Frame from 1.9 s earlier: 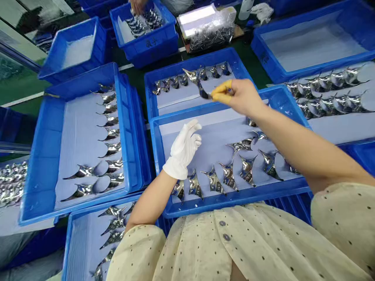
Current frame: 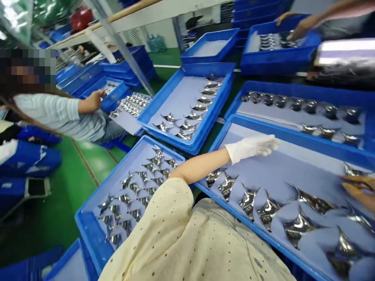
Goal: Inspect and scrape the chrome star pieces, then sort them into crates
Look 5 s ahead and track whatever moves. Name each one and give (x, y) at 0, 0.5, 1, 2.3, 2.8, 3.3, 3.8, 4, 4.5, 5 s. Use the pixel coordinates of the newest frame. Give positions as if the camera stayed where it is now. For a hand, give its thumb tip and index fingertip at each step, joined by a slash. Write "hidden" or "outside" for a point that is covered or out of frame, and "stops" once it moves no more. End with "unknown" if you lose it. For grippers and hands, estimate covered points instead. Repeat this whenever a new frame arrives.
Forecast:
chrome star piece: (354, 171) (326, 176) (296, 181) (292, 159) (296, 170) (298, 168) (297, 170) (297, 170) (311, 171) (309, 171)
thin metal scraper tool: hidden hidden hidden (334, 191) (341, 191) (342, 197) (336, 197) (335, 196) (368, 183) outside
left hand: (273, 137)/(281, 143) (297, 184)/(307, 174) (297, 174)/(293, 170) (299, 185)/(314, 162) (304, 189)/(291, 179) (312, 175)/(279, 179) (307, 175)/(288, 177) (304, 173)/(291, 174) (288, 145)/(293, 181) (293, 192)/(286, 183)

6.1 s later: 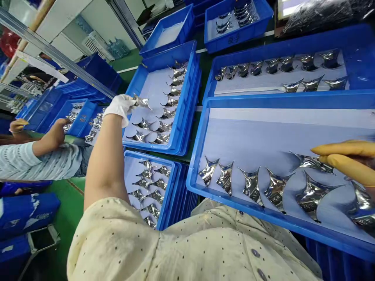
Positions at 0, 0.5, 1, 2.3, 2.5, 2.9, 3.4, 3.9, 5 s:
chrome star piece: (141, 101) (152, 114) stops
chrome star piece: (311, 162) (311, 162) (302, 159) (294, 148) (295, 146) (299, 143) (296, 147) (282, 136) (286, 134)
thin metal scraper tool: hidden hidden (299, 155) (347, 152) (348, 150) (362, 149) (328, 156) (347, 151) (346, 154)
left hand: (142, 95)/(139, 96) (148, 107)/(142, 111) (242, 123)/(251, 109) (318, 173)/(271, 157) (318, 168)/(275, 154) (298, 138)/(275, 149) (289, 142)/(291, 143) (279, 124)/(272, 135) (284, 119)/(273, 131)

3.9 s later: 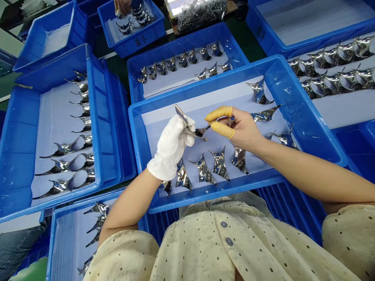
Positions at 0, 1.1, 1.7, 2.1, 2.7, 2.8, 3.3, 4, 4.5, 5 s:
chrome star piece: (190, 125) (191, 122) (200, 117) (195, 120) (183, 125) (189, 116) (192, 70) (192, 79) stops
chrome star piece: (258, 91) (258, 91) (258, 91) (258, 91) (258, 91) (258, 91) (258, 91) (280, 82) hidden (200, 140)
thin metal scraper tool: (231, 119) (231, 123) (225, 134) (232, 120) (225, 143) (233, 135) hidden hidden hidden (237, 115)
left hand: (185, 114)/(187, 125) (185, 110)/(188, 121) (166, 106)/(199, 125) (182, 108)/(195, 118) (187, 115)/(188, 113) (192, 119)/(191, 115) (188, 116)/(191, 117) (196, 120)/(198, 120) (202, 129)/(204, 117) (219, 155)/(212, 132)
right hand: (208, 128)/(205, 123) (206, 132)/(202, 121) (204, 118)/(215, 121) (204, 128)/(205, 124) (203, 151)/(200, 149) (207, 138)/(204, 135) (197, 77)/(199, 73) (247, 89)/(257, 84) (234, 111)/(234, 105) (210, 125)/(207, 121)

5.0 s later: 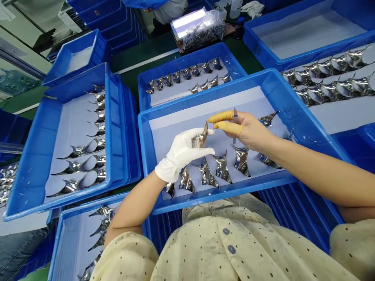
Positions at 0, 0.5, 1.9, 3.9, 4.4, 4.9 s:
chrome star piece: (201, 138) (205, 139) (216, 124) hidden (81, 136) (81, 136)
chrome star piece: (267, 119) (267, 119) (267, 119) (267, 119) (267, 119) (244, 117)
left hand: (219, 154)/(213, 135) (219, 157)/(211, 136) (216, 141)/(213, 139) unknown
right hand: (210, 128)/(208, 125) (208, 134)/(208, 130) (219, 109)/(220, 113) (206, 135)/(203, 129) (279, 117)/(272, 118) (241, 119)/(240, 119)

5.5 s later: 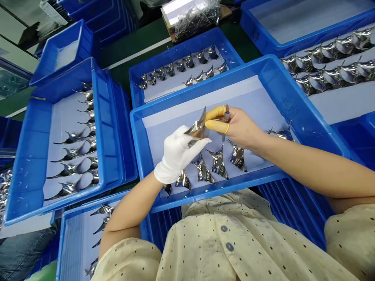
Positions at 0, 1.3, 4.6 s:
chrome star piece: (167, 189) (167, 189) (160, 180)
thin metal scraper tool: (226, 117) (225, 133) hidden
left hand: (210, 139)/(199, 139) (193, 125)/(197, 130) (120, 123)/(103, 121)
right hand: (202, 127)/(207, 124) (202, 138)/(203, 134) (164, 169)/(165, 164)

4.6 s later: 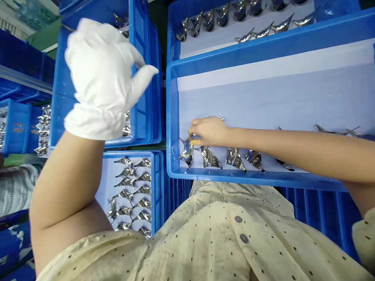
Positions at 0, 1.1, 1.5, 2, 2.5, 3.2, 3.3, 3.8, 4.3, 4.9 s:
chrome star piece: (187, 151) (256, 107) (259, 97) (253, 95) (256, 100) (304, 65) (290, 73) (285, 81) (272, 93) (243, 30)
thin metal scraper tool: hidden (305, 91) (336, 77) (327, 96) (302, 99) (357, 66) (328, 76) (371, 62) (330, 85) hidden
left hand: (173, 65)/(144, 64) (278, 132)/(251, 117) (270, 112)/(257, 106) (256, 84)/(253, 105) (252, 93)/(255, 95) (245, 76)/(259, 73) (238, 71)/(252, 67) (260, 114)/(259, 97) (270, 123)/(262, 99) (229, 48)/(242, 63)
right hand: (191, 141)/(192, 137) (263, 97)/(261, 95) (272, 96)/(279, 91) (266, 111)/(279, 84) (261, 114)/(264, 83) (322, 53)/(311, 56) (319, 45)/(300, 59) (317, 54)/(313, 63) (272, 93)/(274, 89) (254, 57)/(256, 59)

